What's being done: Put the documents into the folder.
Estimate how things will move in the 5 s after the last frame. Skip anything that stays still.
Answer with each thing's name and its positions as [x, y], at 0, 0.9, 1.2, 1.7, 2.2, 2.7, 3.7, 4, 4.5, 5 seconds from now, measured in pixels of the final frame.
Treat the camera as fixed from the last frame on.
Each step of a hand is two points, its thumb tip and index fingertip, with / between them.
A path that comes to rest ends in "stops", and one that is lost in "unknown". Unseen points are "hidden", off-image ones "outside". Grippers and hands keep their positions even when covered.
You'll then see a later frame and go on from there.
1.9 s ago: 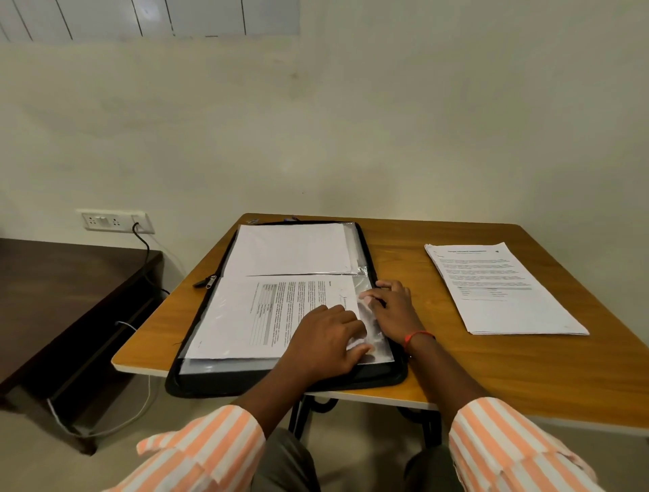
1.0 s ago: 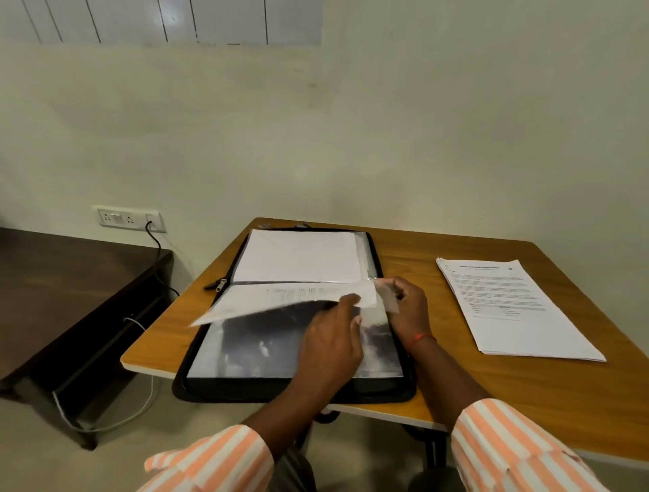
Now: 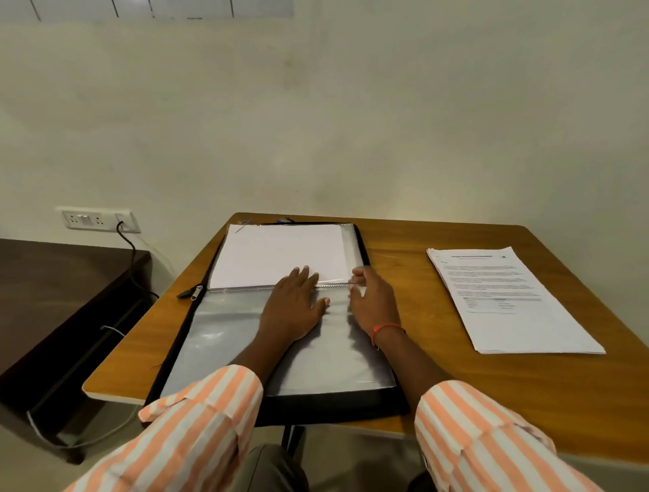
stack of printed white papers: [504, 297] [390, 298] [370, 304] [367, 276] [355, 243] [335, 304] [455, 275] [470, 290] [480, 297] [493, 317]
left hand: [326, 296]/[315, 272] [355, 263]/[356, 277] [346, 297]/[348, 285] [337, 267]/[336, 249] [314, 255]/[306, 238] [298, 283]/[305, 278] [348, 313]/[350, 319] [342, 302]/[345, 311] [352, 313]/[350, 334] [351, 317]/[352, 342]
right hand: [354, 284]/[353, 273] [374, 275]/[383, 292] [399, 282]/[412, 282] [393, 268]/[402, 267] [376, 272]/[379, 256] [423, 236]/[410, 242] [499, 318]/[503, 307] [518, 336]/[523, 326] [532, 347]/[539, 338] [560, 364]/[564, 353]

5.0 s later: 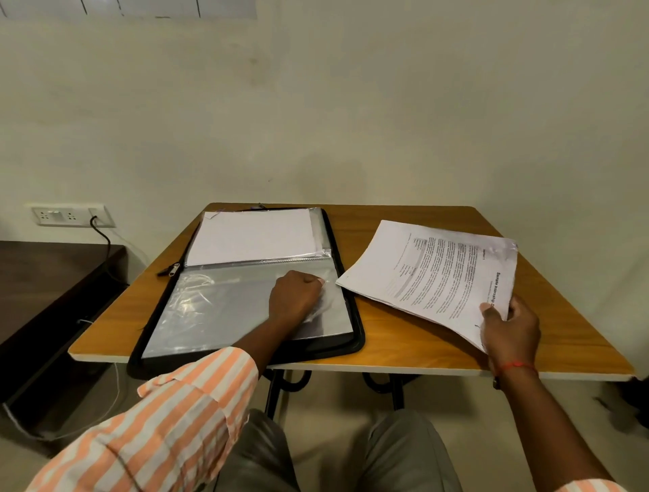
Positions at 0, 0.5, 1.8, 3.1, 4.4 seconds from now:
stack of printed white papers: [438, 277] [416, 277] [404, 271] [351, 289] [241, 294]
left hand: [316, 281]/[317, 301] [324, 278]/[319, 297] [318, 259]/[323, 262] [338, 297]/[337, 291] [339, 305]/[336, 303]
right hand: [484, 305]/[489, 296] [466, 296]/[468, 278] [458, 285]/[453, 265] [397, 277]/[393, 271] [326, 279]/[321, 284]

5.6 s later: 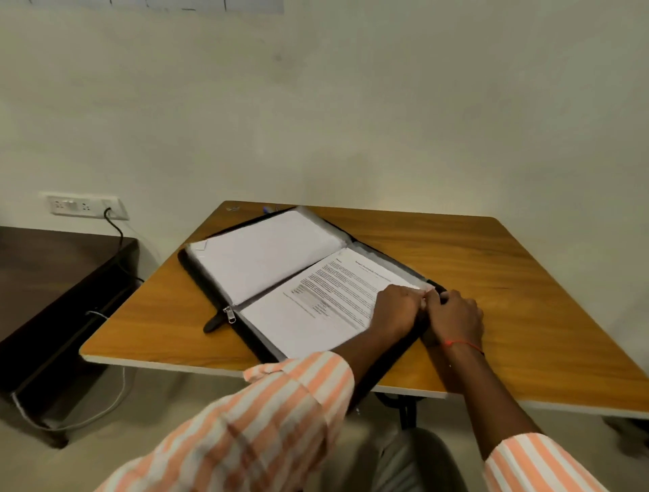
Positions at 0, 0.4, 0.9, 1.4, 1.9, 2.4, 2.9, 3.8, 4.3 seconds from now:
black zippered document folder: [304, 286] [299, 287] [331, 290] [334, 292] [334, 290] [385, 271] [410, 279] [372, 268] [371, 268]
stack of printed white papers: [330, 302] [334, 300] [376, 283] [382, 283] [390, 285] [390, 285] hidden hidden hidden
left hand: [418, 303]/[425, 308] [333, 324]/[338, 311] [403, 293]/[411, 290] [247, 273]/[221, 270] [205, 240]/[217, 256] [349, 280]/[350, 252] [371, 306]/[370, 282] [296, 324]/[307, 312] [294, 321]/[303, 316]
right hand: [432, 289]/[435, 305] [406, 285]/[417, 287] [416, 288]/[438, 287] [419, 287]/[441, 284] [417, 285]/[440, 283] [421, 283]/[437, 286] [516, 298]/[502, 288] [297, 332]/[317, 327] [333, 321]/[339, 327]

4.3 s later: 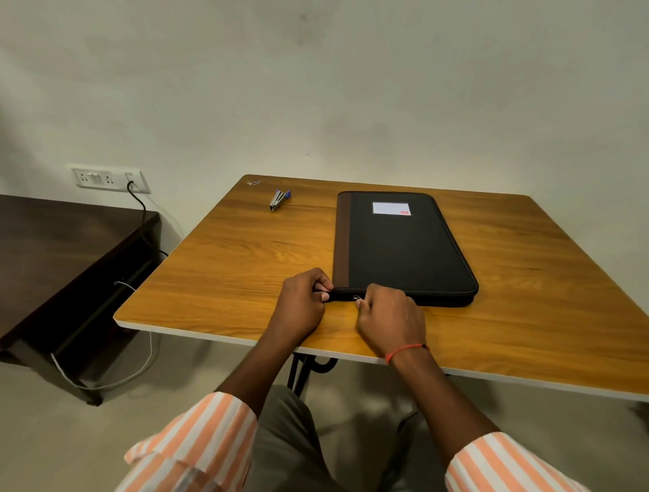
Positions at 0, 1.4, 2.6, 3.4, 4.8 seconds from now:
black zippered document folder: [400, 244] [373, 251] [367, 243] [357, 249] [335, 270]
left hand: [320, 296]/[330, 290] [371, 306]/[389, 292] [374, 276]/[381, 260] [352, 282]/[361, 270] [356, 289]/[333, 281]
right hand: [360, 296]/[366, 302] [428, 289]/[432, 296] [465, 289]/[465, 289] [455, 243]/[460, 246] [401, 233]/[410, 245]

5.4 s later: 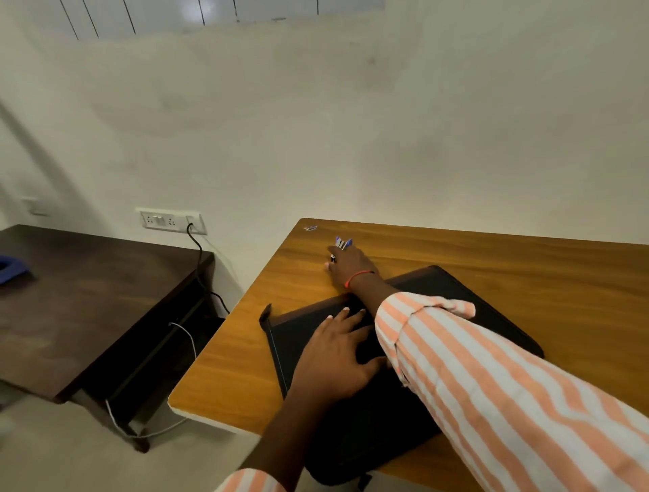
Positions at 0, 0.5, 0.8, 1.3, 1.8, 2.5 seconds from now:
black zippered document folder: [380, 365] [353, 337] [332, 320] [329, 310] [326, 304] [317, 293]
small blue and silver stapler: [342, 246] [335, 233] [334, 228] [333, 221] stops
left hand: [387, 353]/[377, 319] [374, 325]/[355, 292] [358, 306]/[335, 281] [356, 299]/[332, 279] [333, 293]/[310, 281] [320, 299]/[303, 278]
right hand: [327, 263]/[330, 250] [350, 232]/[350, 229] unknown

